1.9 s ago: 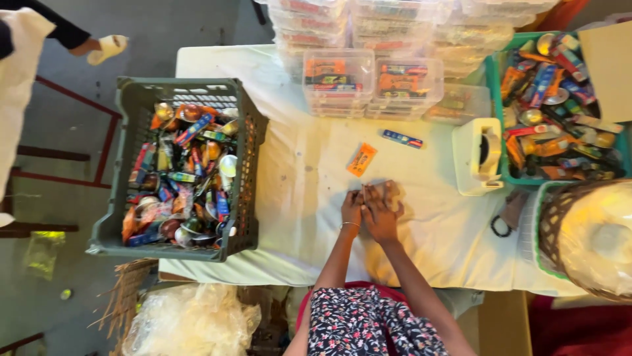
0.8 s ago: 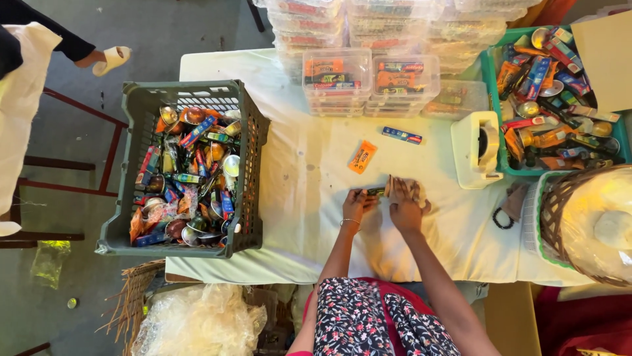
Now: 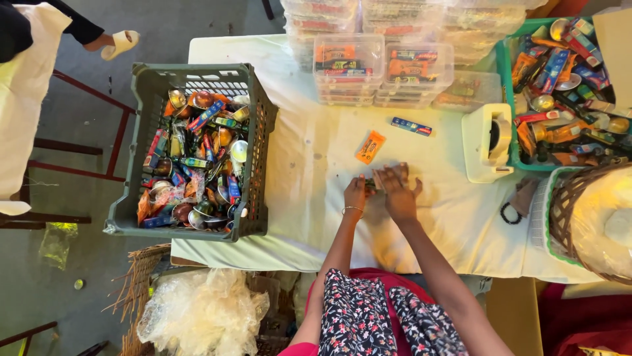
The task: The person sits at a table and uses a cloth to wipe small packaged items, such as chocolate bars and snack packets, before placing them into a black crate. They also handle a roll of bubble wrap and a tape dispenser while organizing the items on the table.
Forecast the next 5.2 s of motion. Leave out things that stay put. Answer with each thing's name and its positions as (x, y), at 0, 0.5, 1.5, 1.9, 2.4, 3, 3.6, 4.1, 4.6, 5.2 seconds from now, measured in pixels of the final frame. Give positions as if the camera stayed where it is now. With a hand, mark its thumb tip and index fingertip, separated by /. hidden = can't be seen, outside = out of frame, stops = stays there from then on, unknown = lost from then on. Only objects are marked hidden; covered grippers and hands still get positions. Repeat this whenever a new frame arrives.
black bottle-shaped packet: (370, 184) (366, 188) (369, 179) (376, 177) (370, 179) (370, 179) (381, 191) (390, 202) (422, 208) (463, 214)
small brownish wiping cloth: (393, 177) (385, 181) (396, 179) (403, 181) (391, 172) (392, 168) (375, 176) (404, 182) (467, 186) (448, 186)
left hand: (362, 175)/(366, 183) (358, 175)/(358, 184) (373, 178)/(368, 172) (371, 180)/(373, 171) (376, 178)/(368, 176) (356, 175)/(366, 186) (366, 180)/(366, 182) (391, 194)/(393, 191) (368, 177)/(371, 170) (381, 183)/(372, 162)
right hand: (389, 189)/(380, 169) (385, 207)/(369, 176) (385, 204)/(387, 169) (395, 198)/(395, 172) (391, 195)/(384, 163) (394, 194)/(385, 164) (373, 183)/(371, 171) (406, 174)/(397, 181) (462, 184)/(465, 181) (447, 198)/(443, 180)

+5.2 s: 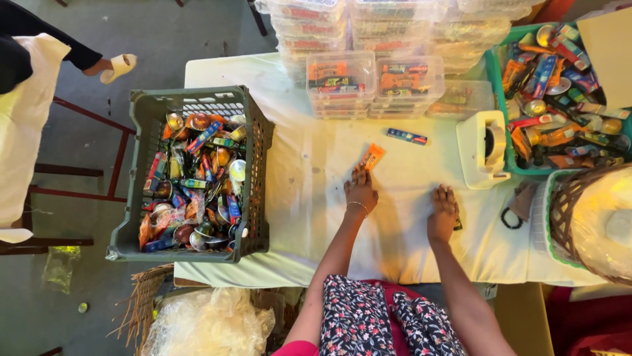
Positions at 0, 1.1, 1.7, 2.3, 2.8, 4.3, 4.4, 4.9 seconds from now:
orange snack packet: (371, 158) (387, 179) (371, 187) (367, 188) (371, 189) (364, 181) (366, 179) (362, 192)
black bottle-shaped packet: (457, 222) (436, 214) stops
small brownish wiping cloth: (441, 194) (372, 177) (397, 176) (412, 218) (412, 216) (396, 209) (396, 210) (388, 198)
left hand: (375, 194)/(365, 173) (376, 220)/(368, 198) (373, 226)/(366, 195) (363, 224)/(365, 204) (365, 212)/(362, 191) (354, 189)/(352, 178) (354, 183)/(356, 173) (352, 217)/(359, 203)
right hand: (440, 205)/(435, 188) (363, 189)/(367, 171) (387, 174)/(396, 158) (401, 231)/(403, 213) (408, 225)/(402, 212) (398, 212)/(402, 205) (397, 213)/(403, 206) (392, 201)/(396, 189)

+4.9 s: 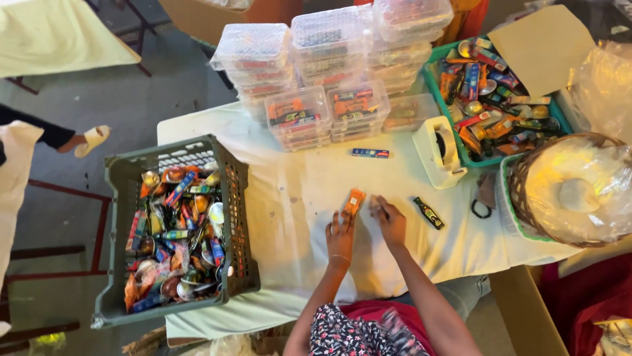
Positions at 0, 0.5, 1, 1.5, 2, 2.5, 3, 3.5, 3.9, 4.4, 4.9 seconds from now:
orange snack packet: (353, 204) (349, 199) (334, 213) (357, 210) (354, 199) (358, 199) (357, 198) (357, 198) (357, 204) (357, 211) (358, 205)
small brownish wiping cloth: (377, 205) (346, 209) (348, 210) (376, 224) (379, 226) (351, 211) (352, 194) (351, 210) (354, 202) (374, 234) (372, 237)
left hand: (347, 229)/(351, 215) (356, 245)/(348, 224) (320, 236)/(311, 213) (352, 216)/(351, 185) (350, 212)/(342, 187) (357, 245)/(353, 225) (357, 245)/(352, 226) (364, 247)/(353, 224) (361, 246)/(353, 225) (361, 231)/(354, 230) (361, 214)/(348, 198)
right hand: (382, 207)/(383, 195) (337, 225)/(337, 205) (346, 212)/(345, 206) (379, 220)/(373, 220) (380, 223)/(376, 218) (347, 226)/(344, 210) (347, 204)/(350, 187) (340, 226)/(346, 207) (339, 216)/(351, 196) (370, 254)/(364, 238) (371, 256)/(364, 240)

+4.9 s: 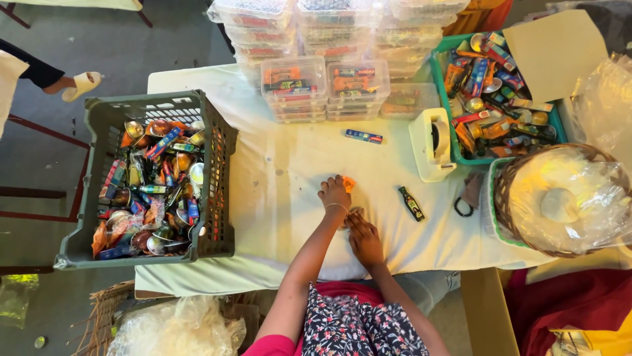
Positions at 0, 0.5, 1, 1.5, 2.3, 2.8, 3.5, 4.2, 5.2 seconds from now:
orange snack packet: (348, 185) (346, 156) (346, 146) (341, 156) (338, 148) (332, 176) (343, 181) hidden hidden
small brownish wiping cloth: (354, 217) (352, 218) (359, 214) (351, 215) (346, 211) (344, 211) (339, 190) (338, 174) (335, 181)
left hand: (348, 194)/(338, 176) (346, 173)/(345, 165) (344, 212)/(341, 194) (346, 185)/(340, 164) (350, 169)/(345, 152) (332, 193)/(331, 182) (341, 222)/(334, 206) (343, 221)/(337, 204) (347, 235)/(344, 215)
right hand: (351, 235)/(346, 218) (356, 234)/(351, 217) (356, 230)/(352, 211) (350, 233)/(344, 215) (349, 222)/(345, 210) (348, 221)/(343, 210) (331, 208)/(337, 189) (329, 187)/(336, 170) (315, 196)/(333, 180)

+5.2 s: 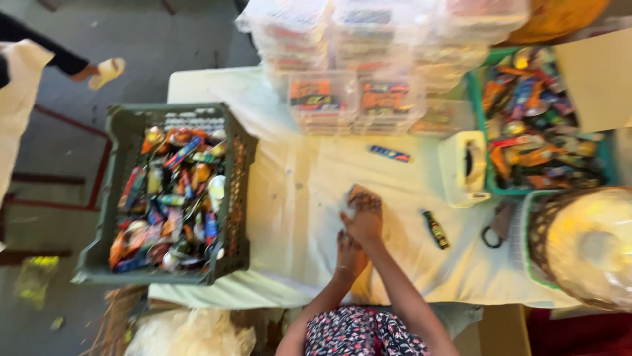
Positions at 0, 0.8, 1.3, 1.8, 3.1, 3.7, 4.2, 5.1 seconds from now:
orange snack packet: hidden (358, 205) (363, 198) (367, 202) hidden hidden (372, 212) (356, 216)
small brownish wiping cloth: (361, 198) (358, 227) (371, 227) (373, 229) (360, 201) (377, 218) (382, 230) (361, 200)
left hand: (370, 253)/(368, 232) (356, 240)/(358, 227) (359, 219)/(366, 198) (359, 214)/(360, 194) (355, 236)/(351, 222) (354, 224)/(355, 217) (358, 218)/(364, 204) (350, 216)/(351, 211)
right hand: (340, 212)/(360, 195) (369, 241)/(361, 226) (374, 243)/(371, 235) (375, 245)/(370, 236) (349, 217)/(359, 199) (384, 231)/(381, 218) (389, 242)/(389, 233) (357, 214)/(363, 200)

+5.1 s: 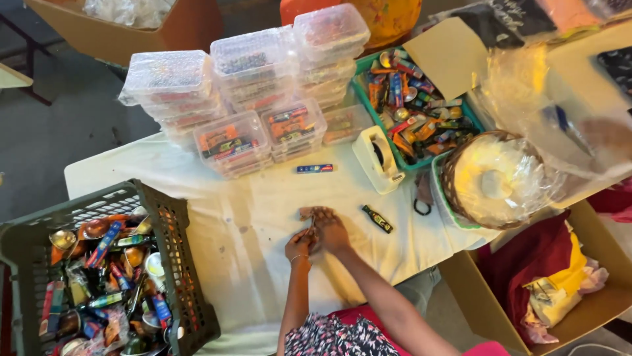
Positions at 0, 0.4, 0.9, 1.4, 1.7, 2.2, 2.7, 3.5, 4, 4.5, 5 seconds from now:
orange snack packet: (314, 231) (309, 236) (320, 212) (311, 233) (310, 233) (316, 232) (312, 221) (308, 233) (307, 227) (273, 212) (231, 176)
black bottle-shaped packet: (377, 219) (377, 219) (377, 219) (377, 219) (377, 219) (377, 219) (377, 219) (365, 218) (343, 210) (287, 209) (242, 181)
small brownish wiping cloth: (312, 215) (312, 225) (311, 226) (312, 211) (317, 216) (328, 233) (341, 232) hidden hidden (339, 228) (328, 223)
left hand: (308, 234)/(307, 229) (306, 234)/(305, 232) (305, 233)/(305, 232) (307, 233)/(305, 230) (306, 232)/(304, 229) (306, 232)/(304, 230) (302, 227)/(298, 223) (302, 240)/(297, 236) (305, 236)/(301, 233) (277, 220)/(261, 220) (253, 185)/(234, 180)
right hand: (314, 229)/(314, 214) (320, 223)/(318, 220) (308, 236)/(308, 218) (314, 245)/(310, 209) (315, 240)/(314, 213) (336, 242)/(322, 234) (351, 243)/(340, 231) (365, 223)/(377, 220) (339, 220)/(349, 230) (332, 224)/(337, 220) (324, 227)/(326, 222)

